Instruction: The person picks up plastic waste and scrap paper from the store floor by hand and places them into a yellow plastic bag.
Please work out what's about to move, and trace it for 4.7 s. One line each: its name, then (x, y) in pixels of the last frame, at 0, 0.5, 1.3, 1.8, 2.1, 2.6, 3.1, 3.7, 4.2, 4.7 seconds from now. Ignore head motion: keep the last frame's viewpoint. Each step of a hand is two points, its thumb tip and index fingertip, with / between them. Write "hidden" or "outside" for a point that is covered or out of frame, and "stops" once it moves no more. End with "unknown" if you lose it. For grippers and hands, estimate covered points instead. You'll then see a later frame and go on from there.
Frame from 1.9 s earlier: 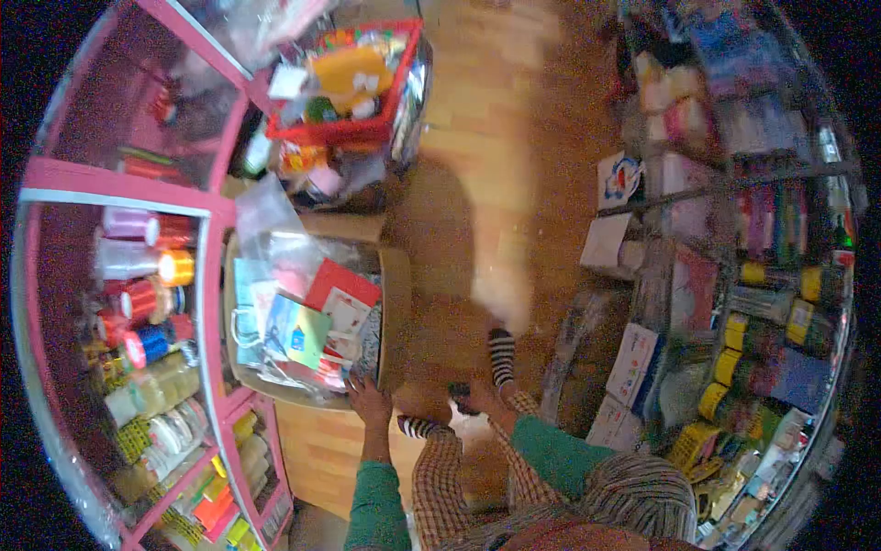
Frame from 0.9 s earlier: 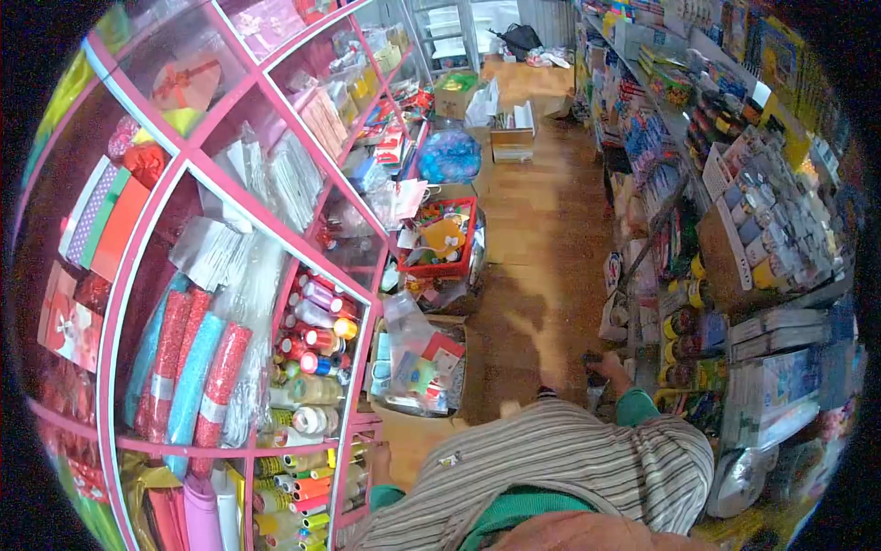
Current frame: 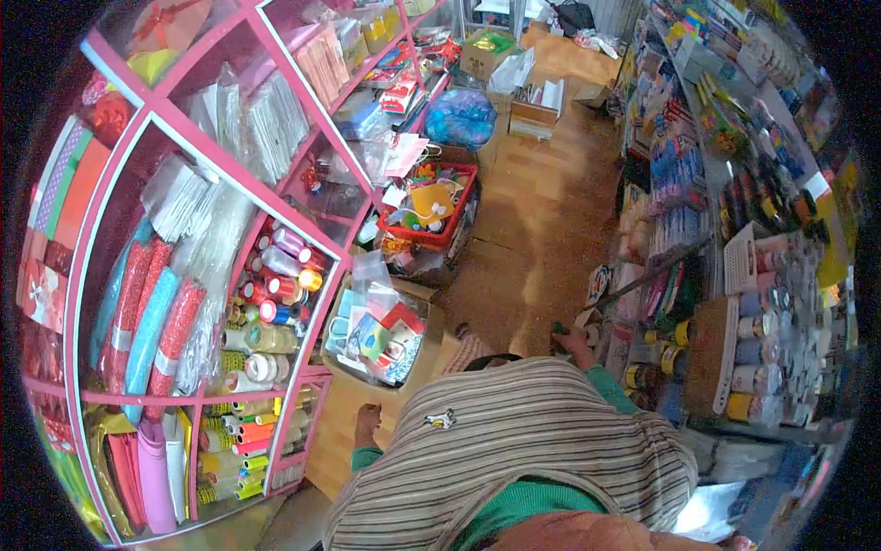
dark grey cloth: (562, 339) (594, 272) (623, 219) (599, 160) (628, 147) (593, 114) (536, 66) hidden hidden hidden
left hand: (381, 406)/(379, 409) (387, 295)/(382, 298) (446, 192)/(442, 197) (467, 195)/(461, 200) (470, 128)/(466, 134) (473, 129)/(469, 135) (591, 182)/(590, 188) (604, 195)/(605, 205) (620, 243)/(620, 250) (593, 301)/(594, 304)
right hand: (554, 334)/(564, 320) (592, 258)/(604, 256) (623, 211)/(629, 211) (594, 151)/(594, 148) (624, 140)/(630, 143) (591, 114)/(590, 115) (529, 66)/(529, 66) (515, 111)/(504, 110) (499, 140)/(487, 137) (444, 208)/(434, 209)

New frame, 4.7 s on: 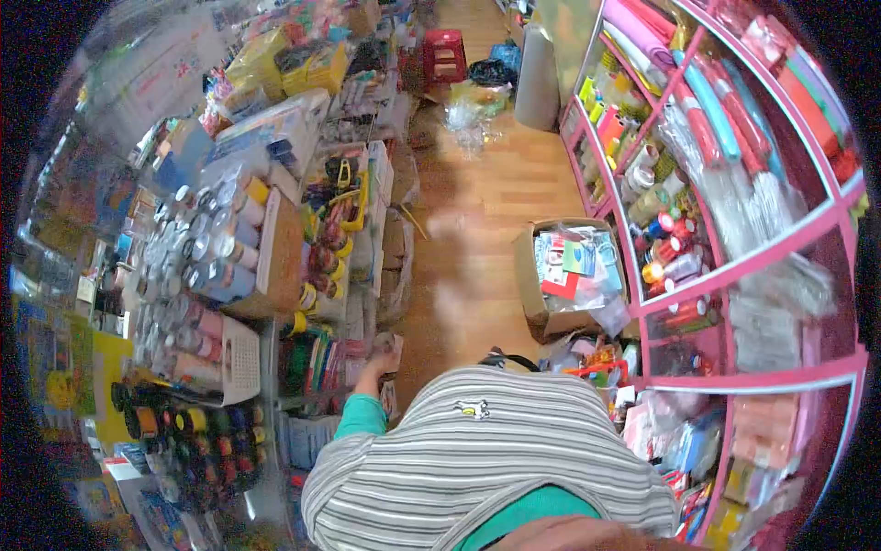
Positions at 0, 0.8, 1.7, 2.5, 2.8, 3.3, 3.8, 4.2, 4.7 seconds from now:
dark grey cloth: hidden (570, 237) (567, 139) (538, 102) (518, 95) (514, 73) (524, 76) (525, 70) hidden
left hand: (399, 352)/(396, 352) (385, 243)/(382, 242) (402, 154)/(400, 157) (404, 105)/(401, 108) (419, 86)/(416, 88) (408, 81)/(406, 84) (426, 54)/(422, 57) (434, 41)/(432, 44) (434, 30)/(432, 33)
right hand: (580, 387)/(588, 384) (559, 240)/(569, 243) (562, 129)/(566, 132) (536, 96)/(543, 100) (519, 92)/(524, 95) (512, 69)/(517, 72) (522, 73)/(524, 76) (523, 62)/(526, 64) (504, 51)/(507, 52)

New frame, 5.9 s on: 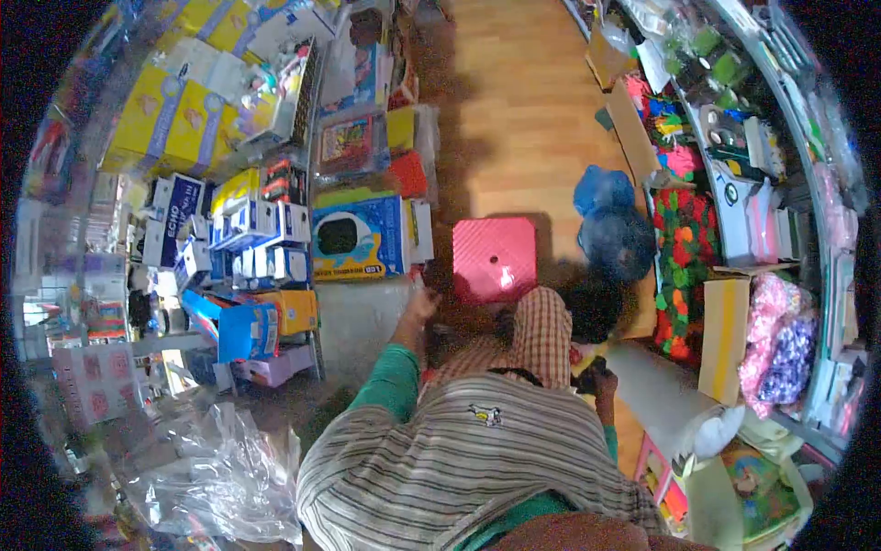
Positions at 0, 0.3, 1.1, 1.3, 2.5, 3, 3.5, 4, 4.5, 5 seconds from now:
dark grey cloth: (592, 376) (602, 369) hidden hidden hidden (585, 99) (568, 81) (572, 89) (575, 64) (508, 57)
left hand: (440, 301)/(436, 297) (439, 306)/(433, 302) (438, 247)/(435, 246) (438, 209)/(437, 212) (452, 153)/(448, 154) (418, 106)/(413, 106) (408, 113)/(406, 118) (443, 50)/(443, 53) (462, 6)/(464, 9) outside
right hand: (592, 369)/(594, 370) (605, 360)/(606, 362) (619, 256)/(626, 259) (627, 232)/(634, 235) (622, 168)/(628, 172) (581, 96)/(589, 96) (561, 78)/(572, 81) (574, 84)/(580, 90) (577, 61)/(587, 67) (516, 54)/(517, 61)

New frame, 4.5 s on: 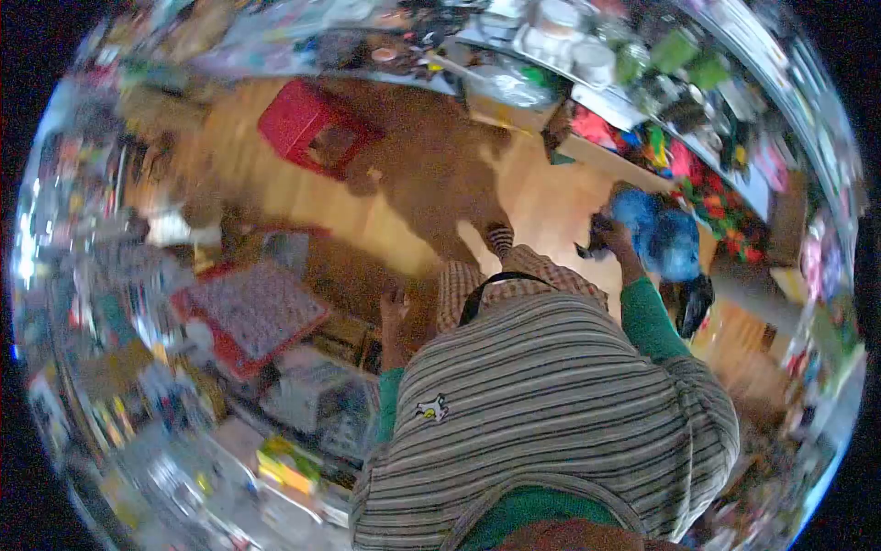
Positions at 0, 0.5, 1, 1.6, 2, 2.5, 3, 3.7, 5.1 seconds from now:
dark grey cloth: (596, 237) (552, 309) (511, 306) (530, 335) (496, 220) (450, 192) (373, 247) (337, 240) (261, 177)
left hand: (400, 290)/(404, 287) (340, 239)/(342, 239) (365, 226)/(366, 228) (393, 203)/(396, 194) (478, 234)/(498, 195) (461, 195)/(462, 176) (385, 245)/(379, 237) (337, 232)/(336, 228) (257, 172)/(257, 172)
right hand: (596, 232)/(603, 222) (552, 297)/(559, 300) (512, 300)/(522, 304) (534, 329)/(539, 337) (506, 217)/(510, 210) (550, 231)/(561, 233) (586, 262)/(588, 270) (502, 218)/(508, 226) (358, 124)/(364, 125)

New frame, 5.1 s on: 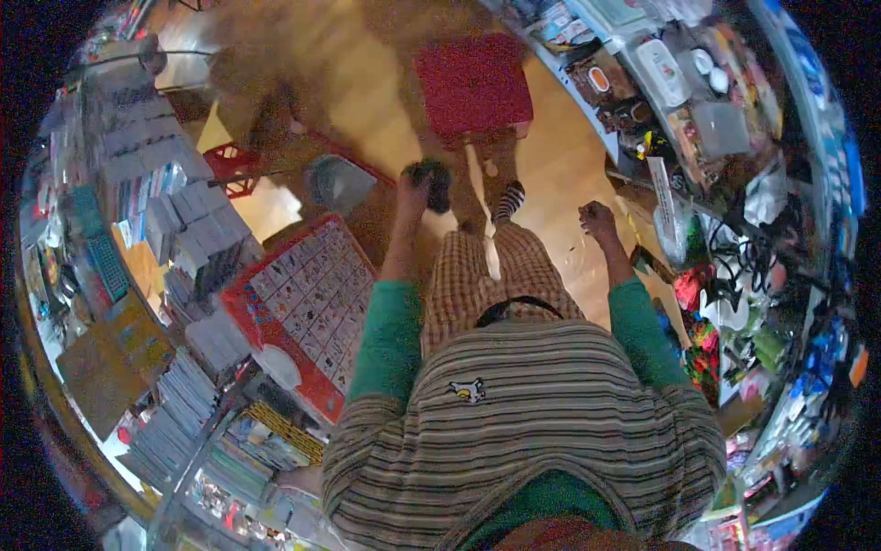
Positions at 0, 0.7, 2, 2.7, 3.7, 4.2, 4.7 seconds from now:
dark grey cloth: (431, 185) (455, 89) (445, 93) (455, 95) (453, 85) stops
small round white lid: hidden hidden hidden (516, 80) (490, 82) (490, 82) hidden
left hand: (430, 175)/(424, 166) (462, 88)/(450, 73) (457, 91)/(446, 73) (459, 90)/(451, 80) (464, 89)/(456, 69) (418, 161)/(416, 149) (569, 213)/(564, 209)
right hand: (578, 210)/(582, 216) (504, 189)/(510, 190) (509, 171)/(512, 178) (513, 83)/(514, 82) (531, 230)/(539, 222) (533, 344)/(533, 344) (544, 415)/(541, 415)

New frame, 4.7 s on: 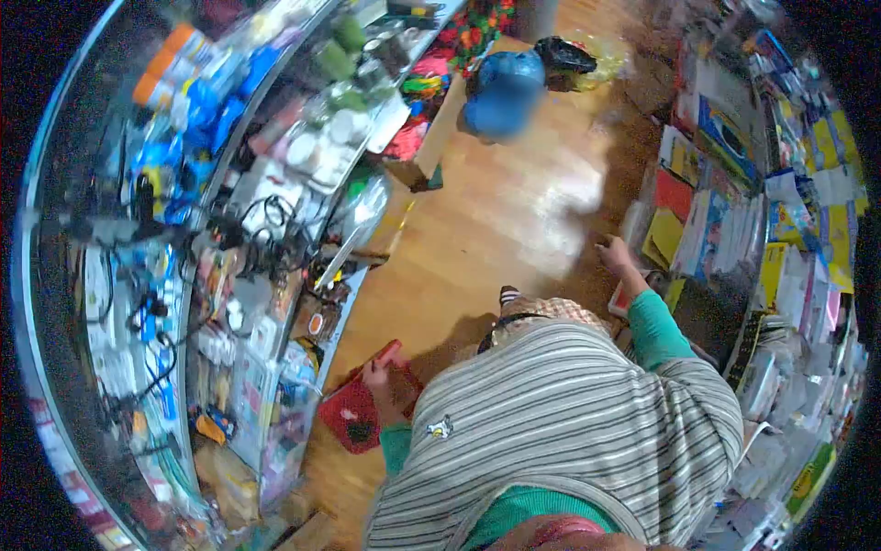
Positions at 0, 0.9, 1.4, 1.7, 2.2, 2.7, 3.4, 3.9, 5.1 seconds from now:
black plastic bag: (564, 56) (564, 56) (564, 56) (564, 56) (564, 56) (564, 56) (564, 56) (564, 56) (588, 38)
left hand: (381, 357)/(383, 358) (421, 135)/(419, 144) (508, 63)/(504, 69) (524, 94)/(518, 98) (552, 36)/(547, 38) (581, 34)/(585, 34) (622, 16)/(623, 23) (569, 44)/(563, 45) (558, 31)/(558, 35)
right hand: (593, 246)/(598, 245) (636, 186)/(639, 191) (661, 182)/(661, 189) (688, 126)/(691, 131) (676, 101)/(679, 106) (643, 36)/(638, 37) (656, 30)/(655, 36) (607, 42)/(607, 42) (588, 30)/(589, 25)

